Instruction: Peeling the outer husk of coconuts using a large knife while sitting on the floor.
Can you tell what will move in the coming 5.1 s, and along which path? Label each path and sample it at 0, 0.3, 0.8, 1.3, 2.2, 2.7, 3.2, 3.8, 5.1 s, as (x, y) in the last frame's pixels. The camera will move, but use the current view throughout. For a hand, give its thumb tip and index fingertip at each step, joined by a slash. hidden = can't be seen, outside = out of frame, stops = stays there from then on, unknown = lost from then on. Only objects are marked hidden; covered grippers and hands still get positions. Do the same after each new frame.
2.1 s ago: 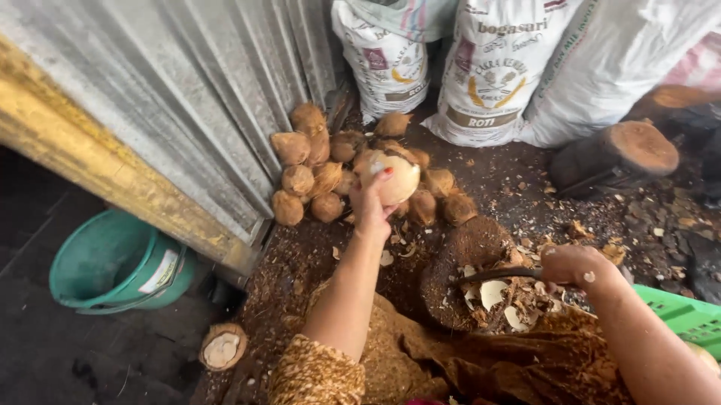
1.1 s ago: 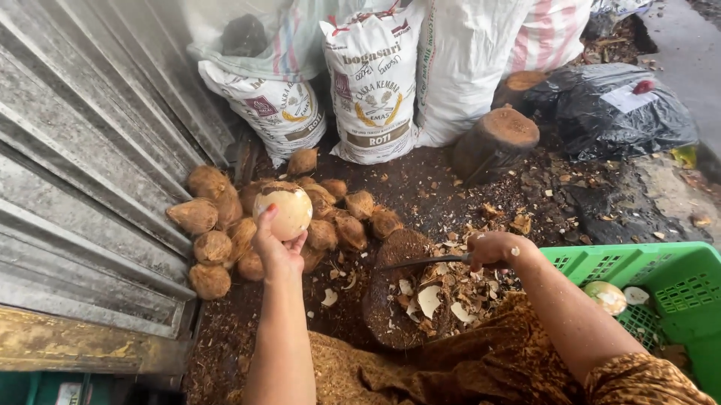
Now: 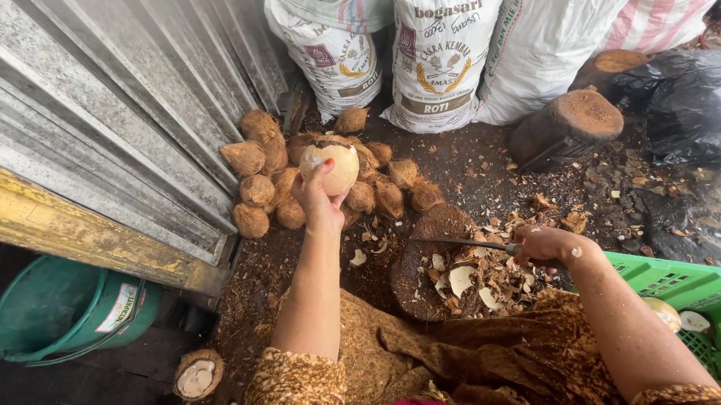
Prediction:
pale peeled coconut: (330, 165) (323, 166) (318, 167) (315, 166) (312, 168) stops
left hand: (330, 157)/(298, 172) (323, 163)/(303, 166) (316, 164)/(300, 168) (313, 164)/(297, 168) (309, 166)/(300, 165) (307, 165)/(292, 168) (312, 169)/(293, 172) (310, 169)/(292, 175) (305, 170)/(286, 169)
right hand: (517, 266)/(519, 253) (520, 263)/(511, 253) (518, 262)/(513, 244) (518, 263)/(514, 247) (519, 264)/(516, 253) (514, 269)/(513, 239) (516, 273)/(512, 235) (516, 273)/(513, 239) (516, 273)/(516, 261)

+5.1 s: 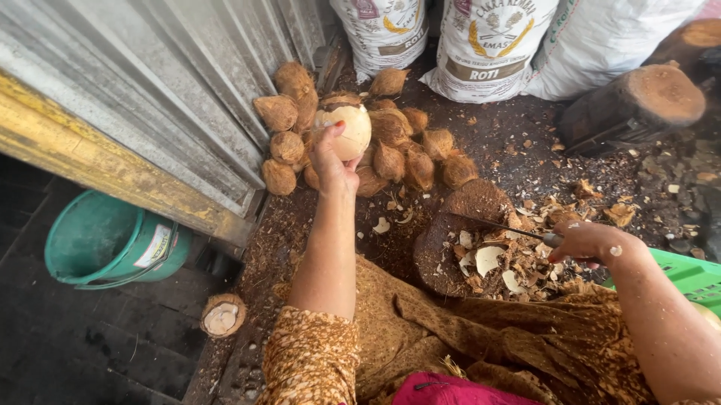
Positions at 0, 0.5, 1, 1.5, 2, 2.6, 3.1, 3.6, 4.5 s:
large curved knife: (518, 232) (516, 231) (516, 231) (516, 231) (516, 232) (516, 231) (516, 232) (533, 225) (273, 228)
left hand: (341, 127)/(320, 125) (342, 127)/(324, 126) (342, 128)/(322, 129) (343, 128)/(322, 129) (342, 128)/(323, 129) (339, 129)/(318, 134) (335, 127)/(318, 139) (339, 127)/(323, 126) (349, 125)/(324, 136)
right hand: (550, 259)/(551, 247) (549, 260)/(549, 245) (550, 261)/(550, 247) (550, 261)/(550, 249) (550, 261)/(549, 245) (551, 262)/(550, 250) (549, 262)/(550, 246) (577, 249)/(577, 254) (318, 245)/(303, 222)

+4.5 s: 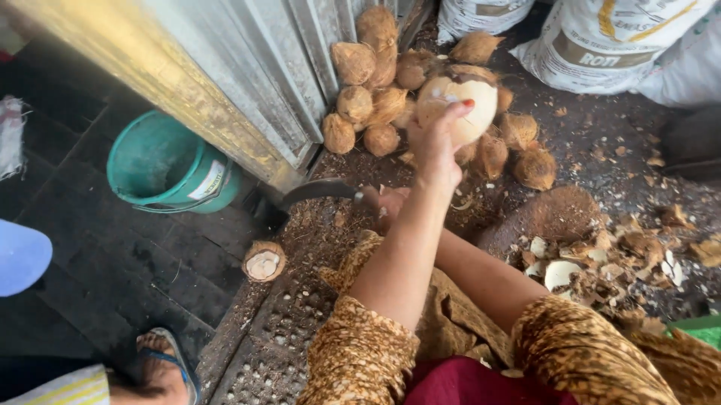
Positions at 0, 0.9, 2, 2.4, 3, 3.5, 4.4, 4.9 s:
pale peeled coconut: (457, 107) (518, 124) (469, 130) (447, 134) (475, 147) (540, 187) (546, 217) (553, 217)
large curved knife: (336, 190) (549, 236) (543, 239) (542, 236) (546, 236) (531, 233) stops
plastic jug with blue strainer: (20, 259) (20, 259) (20, 259) (20, 259) (20, 259) (20, 259) (192, 250) (187, 277)
left hand: (476, 99)/(426, 104) (538, 121)/(485, 120) (484, 120)/(441, 123) (458, 125)/(416, 133) (491, 141)/(446, 139) (551, 206)/(483, 147) (179, 276)/(158, 287) (183, 328)/(182, 328)
right hand: (378, 216)/(368, 189) (525, 282)/(544, 273) (509, 289)/(523, 286) (513, 285)/(523, 285) (532, 252)/(559, 236) (548, 201)/(565, 166) (539, 233)/(577, 198) (552, 234)/(583, 198)

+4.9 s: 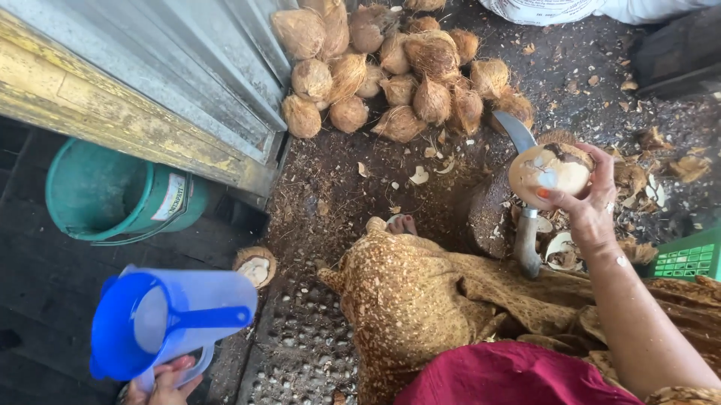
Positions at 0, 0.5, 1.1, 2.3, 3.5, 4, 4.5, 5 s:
pale peeled coconut: (550, 174) (554, 165) (531, 156) (369, 79) (346, 84) (340, 85) (343, 87) (332, 104)
large curved knife: (526, 205) (526, 205) (526, 205) (526, 205) (443, 179) (433, 169) (436, 161) (418, 149)
plastic jug with blue strainer: (169, 317) (313, 141) (358, 136) (365, 142) stops
left hand: (181, 364)/(180, 365) (311, 177)/(308, 168) (348, 167)/(340, 150) (364, 51)/(344, 71) (364, 88)/(322, 74) (356, 90)/(316, 72) (357, 88)/(319, 73) (354, 102)/(308, 98)
right hand: (552, 193)/(579, 148) (557, 184)/(584, 141) (537, 174)/(561, 131) (414, 143)/(433, 72) (451, 233)/(462, 197) (458, 226)/(458, 192) (457, 223)/(457, 189) (439, 212)/(446, 181)

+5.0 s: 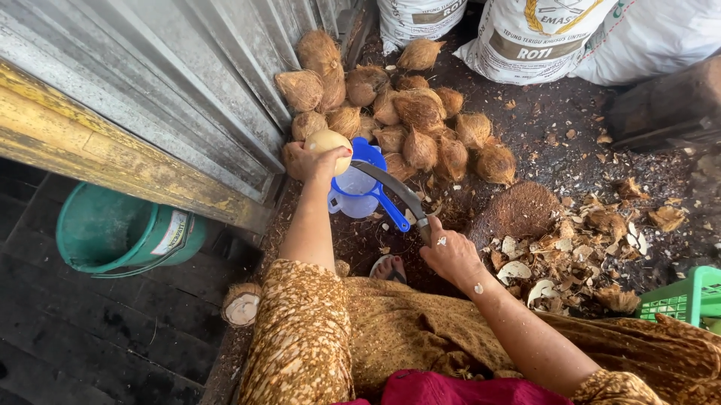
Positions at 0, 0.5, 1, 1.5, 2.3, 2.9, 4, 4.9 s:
pale peeled coconut: (328, 152) (328, 151) (327, 151) (330, 148) (337, 132) (341, 133) stops
large curved knife: (403, 194) (403, 194) (398, 206) (387, 203) (379, 210) (457, 244) (519, 249) (513, 250)
left hand: (347, 151)/(306, 146) (349, 150)/(302, 144) (337, 144)/(302, 139) (351, 150)/(310, 128) (355, 154)/(327, 112) (362, 152)/(327, 116) (364, 152)/(322, 122) (366, 147)/(321, 117)
right hand: (423, 252)/(430, 223) (419, 252)/(426, 222) (428, 262)/(423, 231) (400, 254)/(408, 226) (394, 257)/(394, 244) (480, 300)/(475, 268) (513, 294)/(515, 283) (496, 298)/(504, 288)

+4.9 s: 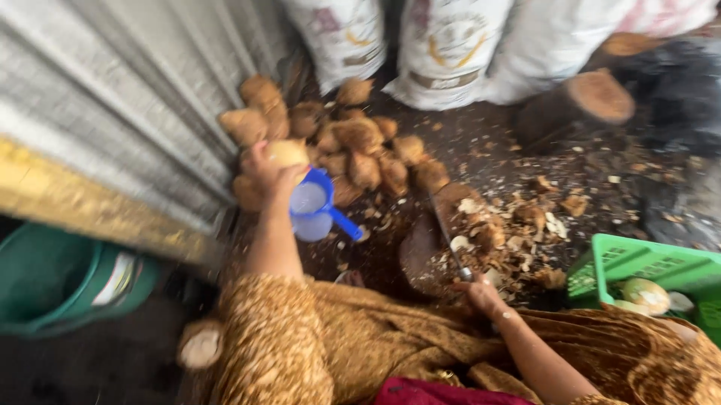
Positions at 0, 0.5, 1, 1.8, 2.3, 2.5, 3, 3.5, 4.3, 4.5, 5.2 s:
pale peeled coconut: (285, 159) (290, 157) (397, 169) (417, 216) (425, 216) (419, 215) (418, 215) (415, 214) (417, 225) (418, 231) (424, 232)
large curved knife: (449, 242) (448, 246) (485, 223) (446, 234) (462, 225) (447, 230) (445, 236) (441, 237) (460, 236) (448, 239) (445, 239)
left hand: (307, 164)/(262, 141) (313, 180)/(274, 139) (418, 179)/(380, 148) (426, 244)/(414, 197) (444, 234)/(416, 199) (438, 233)/(411, 199) (436, 233)/(410, 197) (433, 234)/(408, 198) (428, 251)/(412, 208) (424, 260)/(415, 207) (437, 255)/(413, 214)
right hand: (446, 292)/(453, 283) (450, 289)/(455, 289) (462, 258)/(468, 259) (440, 282)/(446, 277) (451, 267)/(454, 258) (442, 280)/(447, 275) (441, 282)/(444, 279) (433, 280)/(438, 281) (451, 282)/(456, 279) (445, 284)/(450, 276) (441, 289)/(449, 278)

